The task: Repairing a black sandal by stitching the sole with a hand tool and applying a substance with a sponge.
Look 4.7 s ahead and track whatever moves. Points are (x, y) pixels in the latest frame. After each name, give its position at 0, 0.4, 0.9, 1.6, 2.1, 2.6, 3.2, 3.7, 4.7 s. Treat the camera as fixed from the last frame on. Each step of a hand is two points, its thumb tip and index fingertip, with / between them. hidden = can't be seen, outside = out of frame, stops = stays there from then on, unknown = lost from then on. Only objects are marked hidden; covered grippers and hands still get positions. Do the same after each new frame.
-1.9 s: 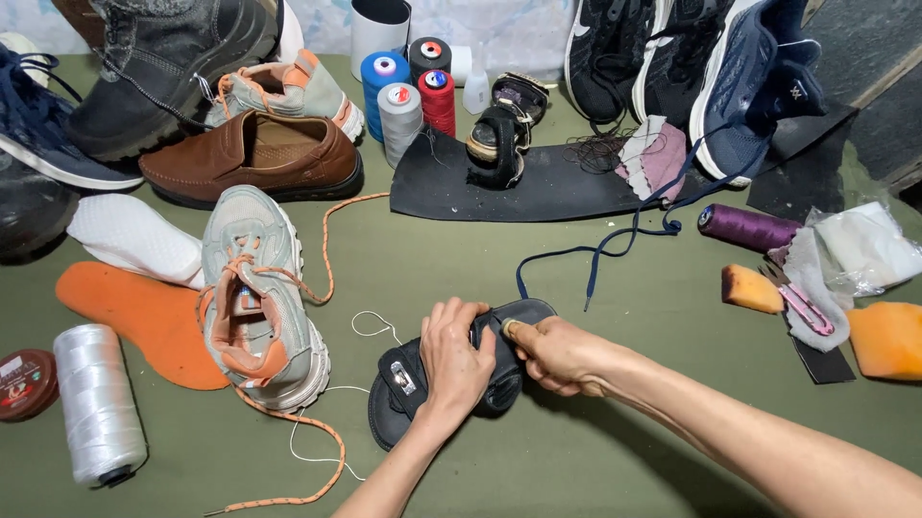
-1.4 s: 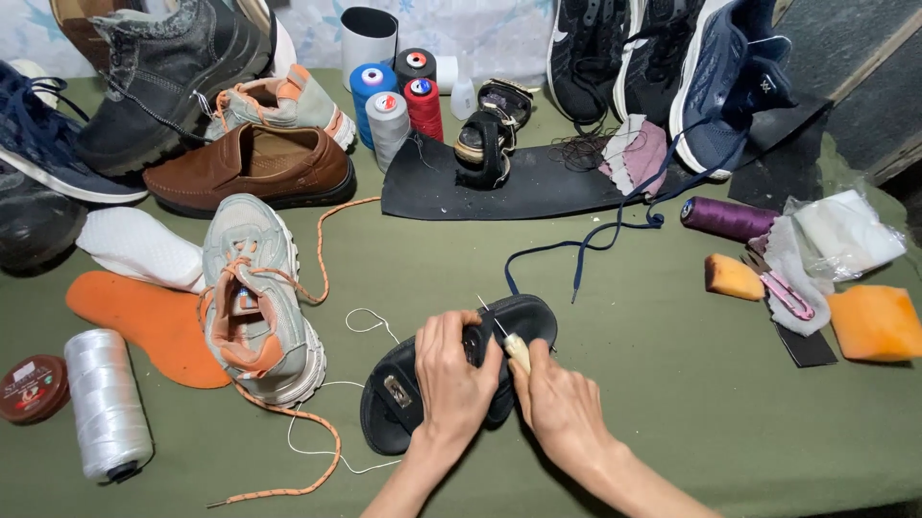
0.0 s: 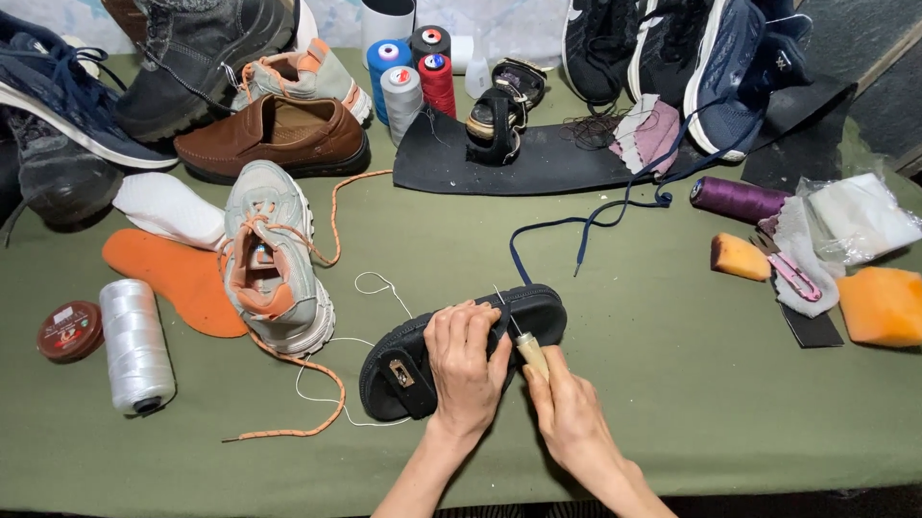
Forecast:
black two-strap sandal: (461, 353) (461, 352) (464, 354) (499, 320) (541, 305) stops
wooden-handled stitching awl: (533, 355) (532, 361) (534, 363) (555, 346) (600, 335) stops
loose white thread: (329, 342) (329, 342) (329, 342) (383, 414) (372, 347) (407, 397) (350, 273) (320, 181) (362, 220)
left hand: (503, 330)/(496, 317) (502, 328)/(495, 320) (508, 339)/(504, 321) (368, 307)/(383, 305) (421, 407)/(407, 377) (394, 407)/(394, 409) (320, 284)/(324, 285) (296, 188)/(298, 188) (304, 306)/(230, 238)
right hand: (532, 370)/(533, 373) (544, 360)/(539, 381) (533, 379)/(534, 380) (554, 356)/(544, 370) (596, 343)/(586, 359) stops

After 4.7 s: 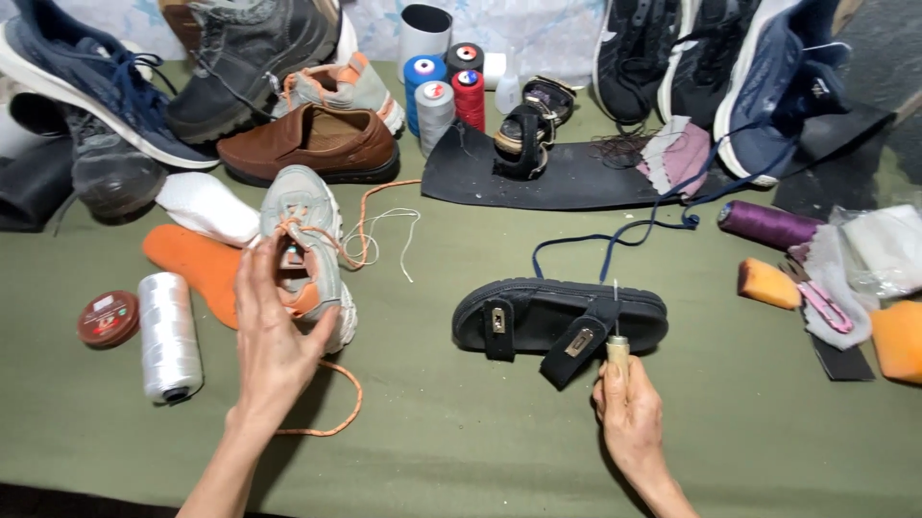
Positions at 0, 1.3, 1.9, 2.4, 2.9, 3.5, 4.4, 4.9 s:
black two-strap sandal: (559, 319) (556, 321) (565, 321) (561, 319) (534, 329) (493, 347) stops
wooden-handled stitching awl: (618, 357) (620, 359) (621, 366) (623, 372) (606, 375) (558, 339) stops
grey and orange sneaker with loose lace: (305, 256) (305, 256) (305, 256) (305, 256) (305, 256) (305, 256) (281, 263) (267, 272)
left hand: (332, 308)/(269, 239) (412, 307)/(349, 237) (515, 356)/(505, 276) (491, 342)/(496, 296) (464, 364)/(453, 321) (409, 351)/(388, 303) (304, 308)/(229, 280) (277, 328)/(222, 315)
right hand: (613, 366)/(602, 381) (611, 368)/(602, 387) (597, 369)/(612, 392) (603, 372)/(603, 383) (584, 378)/(590, 387) (559, 358)/(555, 353) (570, 403)/(557, 399) (570, 405)/(557, 402)

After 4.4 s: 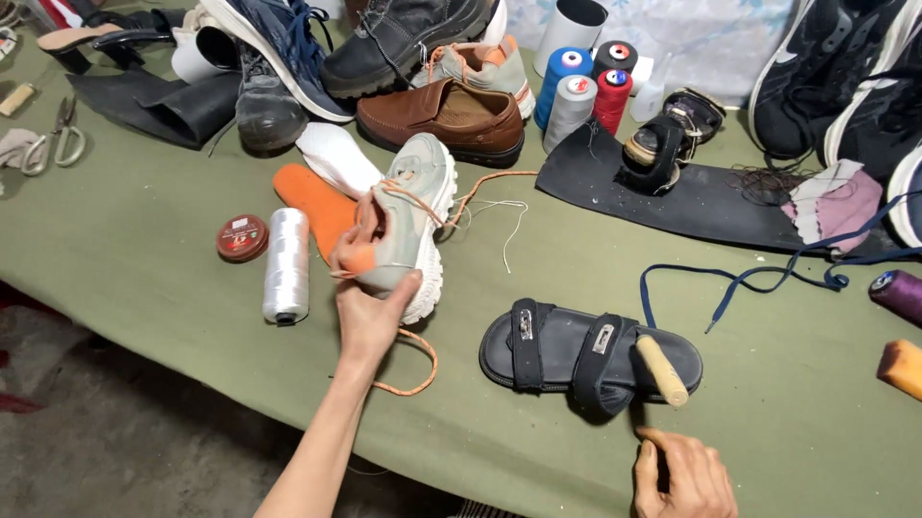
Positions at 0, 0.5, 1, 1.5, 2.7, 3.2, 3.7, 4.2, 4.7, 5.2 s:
loose white thread: (497, 219) (497, 219) (497, 219) (497, 219) (497, 219) (497, 219) (497, 219) (497, 219) (497, 219) (518, 223)
grey and orange sneaker with loose lace: (402, 227) (394, 232) (421, 172) (426, 197) (430, 237) stops
left hand: (416, 274)/(357, 232) (398, 287)/(351, 263) (442, 234)/(394, 213) (451, 265)/(408, 239) (325, 323)/(249, 288) (294, 320)/(240, 289) (306, 315)/(245, 280) (280, 290)/(238, 258) (373, 273)/(344, 245) (505, 218)/(500, 216)

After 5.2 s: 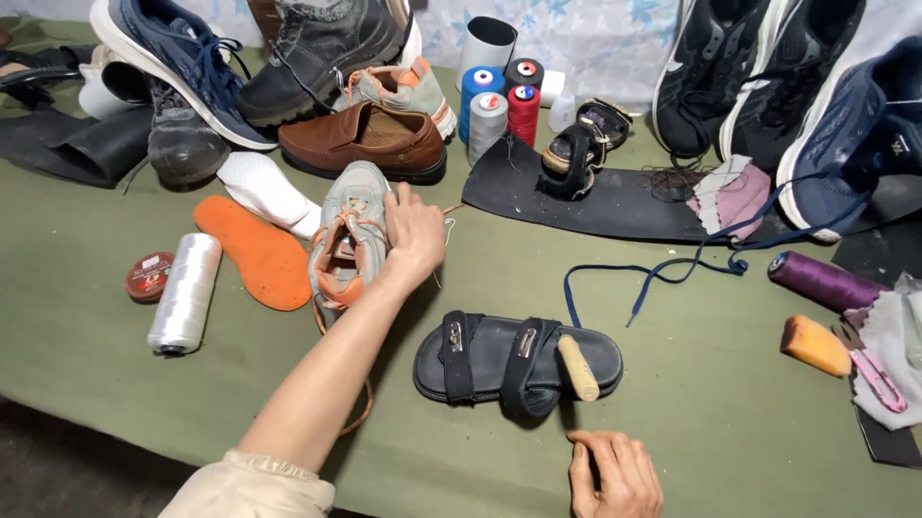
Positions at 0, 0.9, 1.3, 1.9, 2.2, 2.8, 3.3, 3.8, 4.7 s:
black two-strap sandal: (516, 363) (516, 363) (516, 363) (516, 363) (516, 363) (516, 363) (516, 363) (516, 363) (529, 345)
loose white thread: (445, 233) (410, 160) (353, 112) (389, 227) (407, 225) (404, 232) (395, 232) (411, 246) (411, 246)
pink thread snips: (872, 374) (872, 374) (872, 374) (872, 374) (872, 374) (872, 374) (872, 374) (872, 374) (854, 368)
left hand: (431, 230)/(427, 229) (411, 154)/(402, 164) (308, 85)/(313, 76) (329, 242)/(319, 196) (374, 227)/(368, 191) (384, 188)/(390, 188) (370, 280)/(374, 223) (473, 375)/(445, 330) (479, 365)/(470, 299)
right hand: (585, 440)/(572, 434) (643, 434)/(628, 429) (633, 431)/(616, 427) (650, 403)/(632, 383) (562, 405)/(583, 355) (567, 399)/(566, 364) (573, 411)/(589, 357) (646, 392)/(648, 365) (861, 369)/(889, 366)

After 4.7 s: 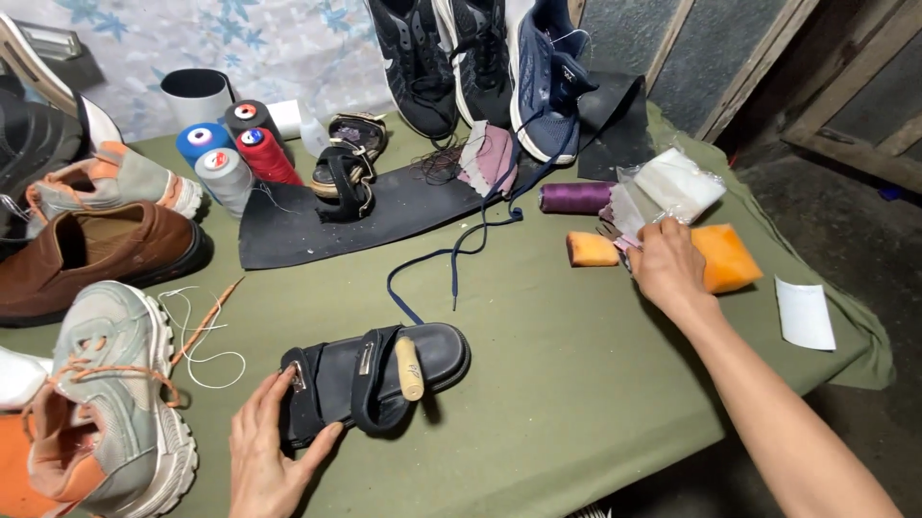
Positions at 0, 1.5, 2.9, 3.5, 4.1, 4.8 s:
black two-strap sandal: (372, 380) (366, 379) (337, 442) (339, 410) (353, 384) (363, 382)
wooden-handled stitching awl: (409, 368) (409, 368) (404, 463) (429, 426) (402, 366) (409, 384)
pink thread snips: (625, 250) (497, 350) (448, 445) (466, 433) (475, 431) (526, 319)
left hand: (333, 429)/(292, 370) (389, 363)/(365, 341) (371, 496)/(360, 513) (365, 429)/(357, 458) (390, 412)/(352, 369) (378, 404)/(370, 384)
right hand: (628, 249)/(644, 237) (479, 355)/(475, 365) (427, 463)/(418, 442) (436, 446)/(436, 422) (453, 440)/(440, 410) (534, 327)/(529, 307)

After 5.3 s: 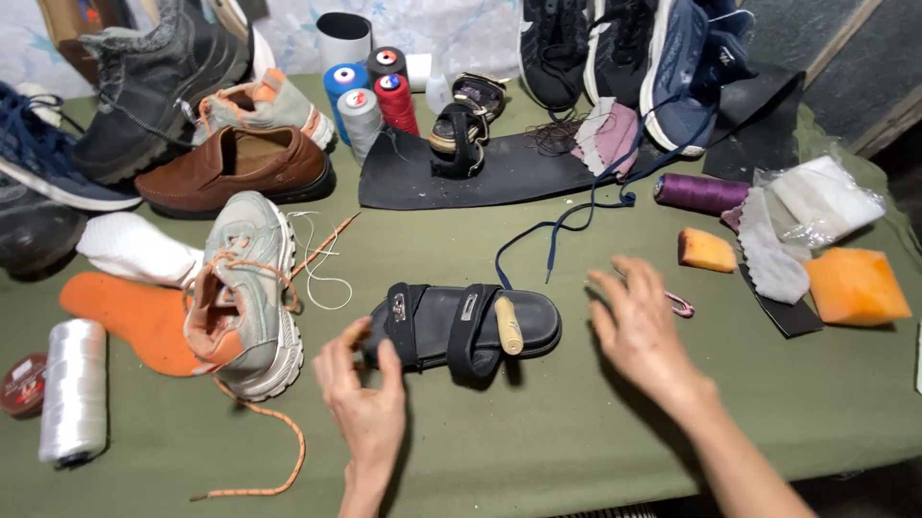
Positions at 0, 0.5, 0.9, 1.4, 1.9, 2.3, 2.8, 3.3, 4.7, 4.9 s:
black two-strap sandal: (461, 329) (457, 325) (453, 328) (461, 330) (466, 341) (461, 339) (467, 338) (470, 348) (458, 317) (463, 319)
wooden-handled stitching awl: (509, 325) (509, 325) (509, 325) (509, 325) (509, 325) (509, 325) (509, 325) (509, 325) hidden (535, 358)
small stained orange sponge: (706, 250) (706, 250) (693, 248) (553, 300) (538, 326) (539, 346) (615, 308) (572, 335) (449, 311) (416, 315)
left hand: (381, 346)/(369, 323) (409, 335)/(384, 314) (406, 335)/(382, 316) (413, 338)/(384, 317) (418, 338)/(394, 315) (418, 339)/(394, 317) (419, 344)/(388, 328) (397, 358)/(389, 333) (401, 361)/(398, 335) (400, 361)/(399, 337)
right hand: (595, 305)/(593, 277) (674, 170)/(672, 178) (683, 257)/(701, 246) (547, 304)/(547, 287) (530, 337)/(532, 324) (529, 357)/(532, 339) (600, 300)/(607, 296) (560, 334)/(566, 313) (442, 307)/(445, 300) (404, 336)/(413, 296)

